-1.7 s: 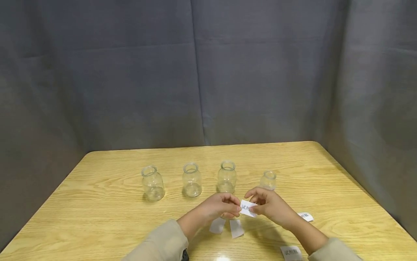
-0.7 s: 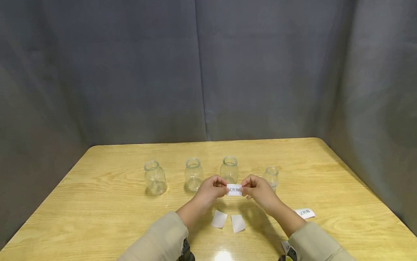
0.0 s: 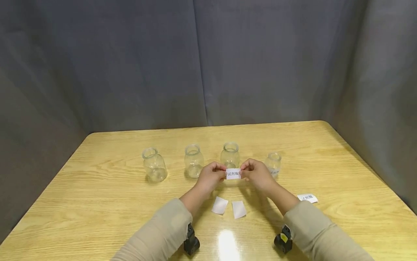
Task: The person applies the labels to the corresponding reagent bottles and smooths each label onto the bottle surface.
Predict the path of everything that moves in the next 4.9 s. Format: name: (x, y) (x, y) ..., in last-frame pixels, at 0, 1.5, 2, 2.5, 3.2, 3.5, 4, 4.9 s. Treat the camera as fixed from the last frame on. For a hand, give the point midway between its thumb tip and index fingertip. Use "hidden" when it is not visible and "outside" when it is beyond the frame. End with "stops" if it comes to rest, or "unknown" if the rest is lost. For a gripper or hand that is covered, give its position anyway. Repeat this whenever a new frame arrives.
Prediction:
left hand: (227, 169) (226, 166) (226, 163) (227, 162) (227, 164) (227, 164) (225, 164) (246, 176)
right hand: (239, 169) (236, 166) (238, 163) (237, 162) (237, 164) (238, 164) (242, 167) (270, 177)

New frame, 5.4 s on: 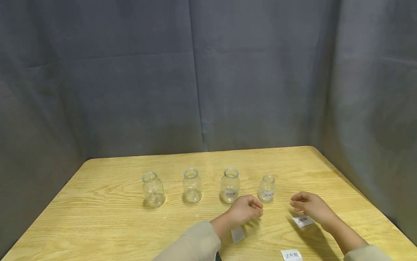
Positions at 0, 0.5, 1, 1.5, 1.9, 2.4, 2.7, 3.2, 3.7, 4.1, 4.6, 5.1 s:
white printed label: (303, 220) (303, 220) (301, 222) (301, 222) (292, 215) (280, 202) (277, 199) (266, 202) (258, 206) (253, 208) (243, 210) (236, 205)
left hand: (261, 207) (271, 216) (276, 214) (282, 213) (281, 210) (274, 197) (269, 193) (258, 195) (249, 200) (244, 204) (234, 205) (228, 202)
right hand: (287, 198) (299, 203) (299, 217) (298, 215) (290, 208) (280, 195) (278, 193) (264, 196) (255, 200) (249, 202) (241, 203) (236, 199)

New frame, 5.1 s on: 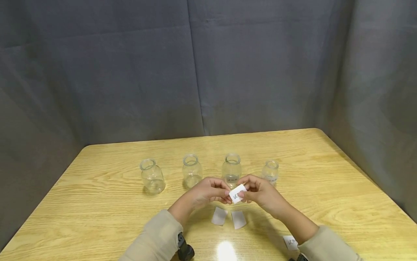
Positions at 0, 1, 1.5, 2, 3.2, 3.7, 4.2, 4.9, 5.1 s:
white printed label: (238, 194) (232, 197) (232, 199) (227, 201) (207, 200) (203, 199) (199, 192) (196, 185) (195, 185)
blank white label backing paper: hidden hidden (224, 202) (218, 203) (191, 227) stops
left hand: (230, 190) (229, 191) (221, 192) (218, 195) (192, 206) (197, 193) (195, 188) (192, 183) (191, 182)
right hand: (238, 187) (231, 193) (231, 193) (228, 195) (210, 194) (204, 191) (203, 186) (203, 181) (202, 179)

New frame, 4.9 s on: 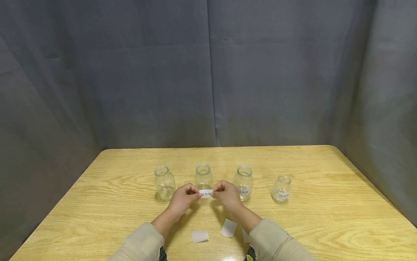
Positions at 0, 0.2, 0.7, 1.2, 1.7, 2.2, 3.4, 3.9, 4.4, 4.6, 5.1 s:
left hand: (202, 191) (202, 191) (201, 189) (201, 188) (200, 186) (201, 184) (200, 185) (198, 184) (197, 191) (205, 193) (238, 206)
right hand: (213, 190) (212, 188) (211, 187) (211, 186) (212, 185) (210, 184) (209, 185) (213, 186) (220, 198) (227, 199) (258, 207)

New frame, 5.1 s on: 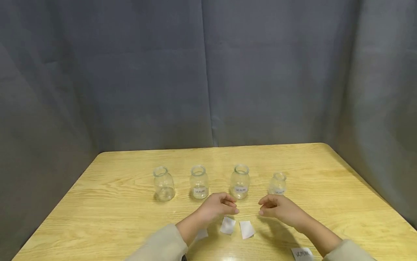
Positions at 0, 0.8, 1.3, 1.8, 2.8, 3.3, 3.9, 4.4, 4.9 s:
white printed label: (302, 254) (302, 254) (296, 251) (295, 247) (273, 205) (259, 205) (245, 207) (243, 209) (240, 207)
left hand: (237, 203) (271, 229) (277, 235) (283, 232) (264, 196) (251, 198) (238, 199) (235, 203) (232, 201)
right hand: (256, 204) (293, 239) (294, 245) (292, 239) (269, 198) (256, 197) (242, 200) (241, 201) (238, 200)

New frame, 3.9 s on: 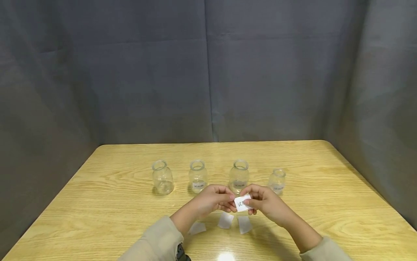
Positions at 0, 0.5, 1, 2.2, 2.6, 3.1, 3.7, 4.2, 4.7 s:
white printed label: (243, 203) (241, 205) (238, 202) (229, 198) (230, 203) (231, 204) (223, 209) (215, 208) (208, 208)
blank white label backing paper: hidden hidden hidden hidden hidden hidden (217, 209) (209, 210) (198, 210)
left hand: (236, 195) (233, 198) (231, 197) (227, 195) (228, 199) (225, 199) (217, 200) (212, 200) (200, 202)
right hand: (241, 196) (239, 197) (237, 196) (229, 199) (229, 203) (230, 200) (224, 205) (219, 204) (213, 202)

